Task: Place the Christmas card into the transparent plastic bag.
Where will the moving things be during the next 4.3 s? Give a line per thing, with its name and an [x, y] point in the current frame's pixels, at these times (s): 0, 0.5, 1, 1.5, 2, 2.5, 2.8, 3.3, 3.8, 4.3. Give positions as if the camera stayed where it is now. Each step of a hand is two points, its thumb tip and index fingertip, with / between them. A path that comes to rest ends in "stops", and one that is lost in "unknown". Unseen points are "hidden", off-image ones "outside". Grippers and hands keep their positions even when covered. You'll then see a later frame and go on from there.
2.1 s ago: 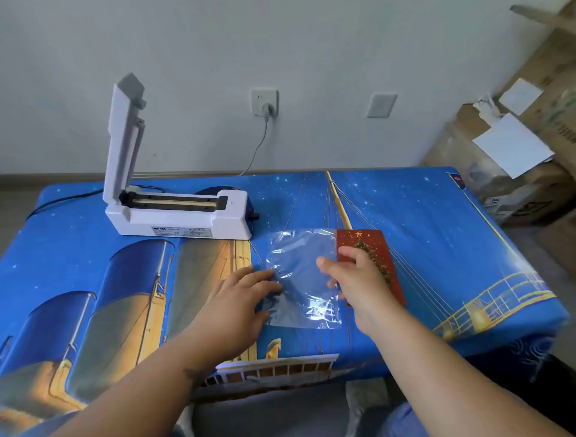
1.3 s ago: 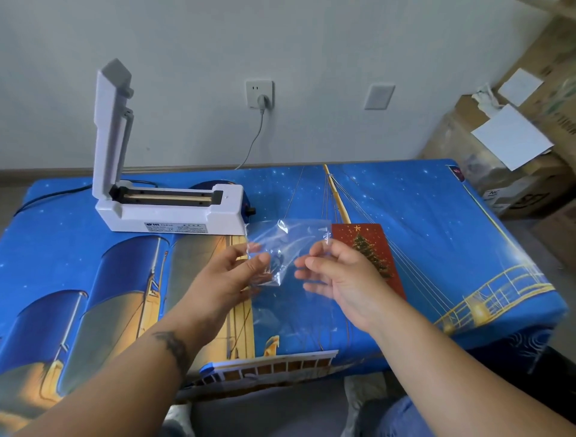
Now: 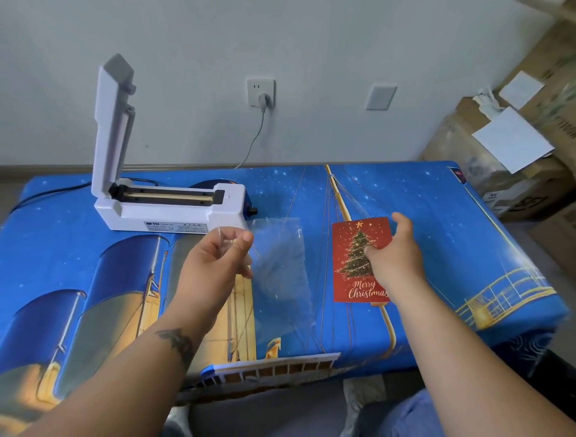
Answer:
transparent plastic bag: [272, 275] [275, 274] [288, 272] [293, 269] [287, 270] [287, 271] [286, 267] [285, 269] [284, 274] [280, 272]
red Christmas card: [362, 259] [379, 204] [365, 153] [356, 159] [345, 174] [339, 182] [331, 189] [312, 206] [304, 219] [294, 235]
left hand: [248, 234]/[249, 241] [255, 230]/[257, 237] [274, 234]/[277, 232] [280, 239]/[284, 231] [275, 229]/[280, 235] [268, 224]/[278, 229] [265, 222]/[273, 231] [266, 226]/[271, 239] [269, 228]/[273, 239] [269, 225]/[275, 232]
right hand: [366, 244]/[392, 213] [398, 201]/[403, 196] [380, 184]/[392, 167] [373, 187]/[382, 171] [371, 187]/[375, 177] [365, 192]/[372, 185] [357, 196]/[361, 189] [336, 205]/[337, 193] [342, 202]/[349, 174] [328, 211]/[328, 185]

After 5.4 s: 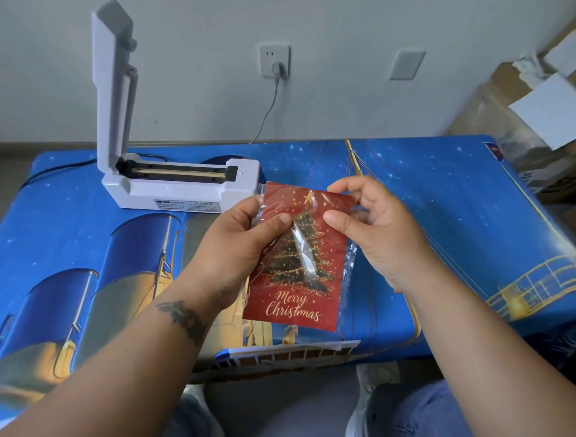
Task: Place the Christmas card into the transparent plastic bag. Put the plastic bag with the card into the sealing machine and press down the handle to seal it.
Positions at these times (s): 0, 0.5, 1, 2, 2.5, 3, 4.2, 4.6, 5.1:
transparent plastic bag: [299, 263] [297, 266] [294, 266] [296, 263] [276, 255] [250, 267] [171, 225] [171, 215] [172, 219]
red Christmas card: [301, 256] [297, 268] [292, 268] [294, 264] [273, 257] [248, 270] [169, 227] [169, 217] [170, 222]
left hand: [289, 218]/[295, 207] [290, 218]/[295, 207] [289, 218]/[292, 209] [282, 213]/[287, 207] [253, 206]/[258, 200] [194, 197]/[217, 198] [139, 220]/[144, 232] [138, 213]/[145, 222] [138, 217]/[146, 229]
right hand: [324, 217]/[328, 193] [324, 213]/[327, 207] [325, 217]/[328, 212] [346, 192]/[346, 206] [302, 236]/[295, 235] [284, 258]/[278, 260] [210, 201]/[207, 205] [209, 189]/[208, 190] [209, 204]/[214, 203]

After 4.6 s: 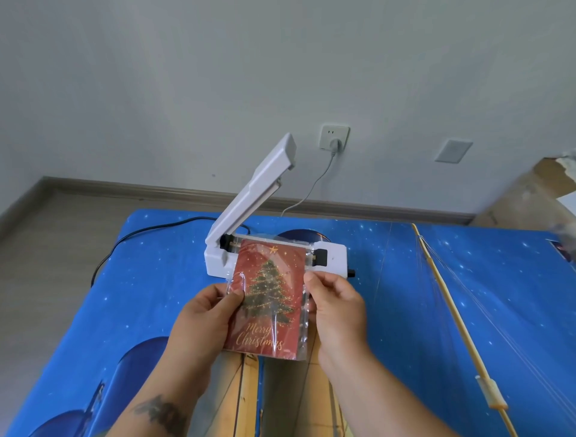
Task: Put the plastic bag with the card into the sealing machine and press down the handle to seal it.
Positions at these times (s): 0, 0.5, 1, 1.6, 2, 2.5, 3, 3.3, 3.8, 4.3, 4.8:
white sealing machine handle: [253, 190] [253, 190] [253, 190] [253, 190] [253, 190] [253, 192] [272, 206] [277, 218] [278, 230] [277, 236] [277, 238]
right hand: [307, 275]/[306, 276] [304, 289]/[311, 289] [305, 290]/[310, 293] [311, 282]/[314, 284] [323, 168]/[323, 166] [274, 141]/[273, 139] [312, 165]/[313, 176] [326, 189]/[327, 198] [331, 210]/[334, 220] [331, 220]/[336, 229] [330, 227]/[335, 235]

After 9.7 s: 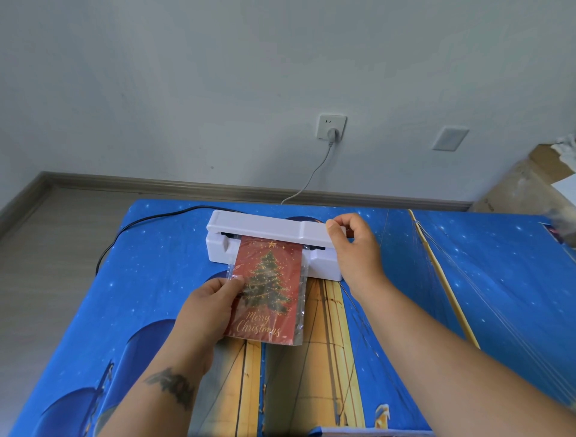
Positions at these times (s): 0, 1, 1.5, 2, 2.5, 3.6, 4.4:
white sealing machine handle: [275, 228] [276, 226] [277, 226] [279, 223] [279, 214] [264, 191] [245, 175]
right hand: [329, 221]/[329, 227] [329, 221]/[329, 227] [327, 243]/[332, 218] [330, 237]/[334, 210] [327, 218]/[333, 185] [298, 171]/[319, 148] [264, 138]/[279, 115]

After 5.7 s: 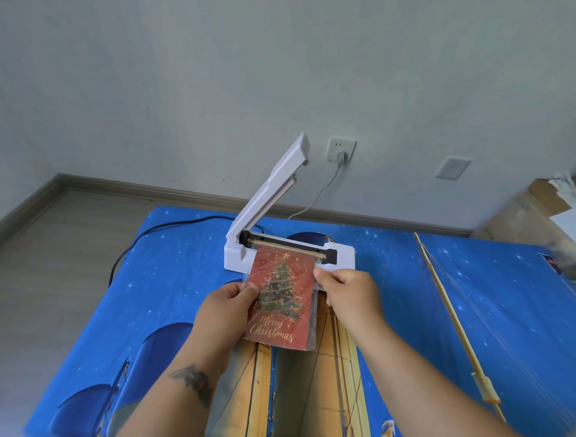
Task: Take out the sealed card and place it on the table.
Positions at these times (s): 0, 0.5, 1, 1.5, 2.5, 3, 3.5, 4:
transparent plastic bag: [282, 296] [283, 294] [282, 293] [280, 294] [362, 297] [408, 314] [402, 330] [395, 334]
red Christmas card: [281, 297] [281, 295] [281, 295] [278, 294] [361, 298] [408, 315] [401, 331] [395, 335]
left hand: [253, 282]/[259, 297] [254, 281]/[260, 293] [253, 283]/[259, 296] [252, 282]/[258, 294] [325, 304]/[338, 311] [378, 315]/[377, 303] [376, 333]/[380, 334] [372, 333]/[364, 315]
right hand: [317, 264]/[319, 293] [314, 261]/[309, 276] [314, 257]/[311, 274] [313, 255]/[310, 273] [398, 299]/[396, 296] [438, 332]/[437, 332] [427, 334]/[431, 329] [427, 339]/[418, 330]

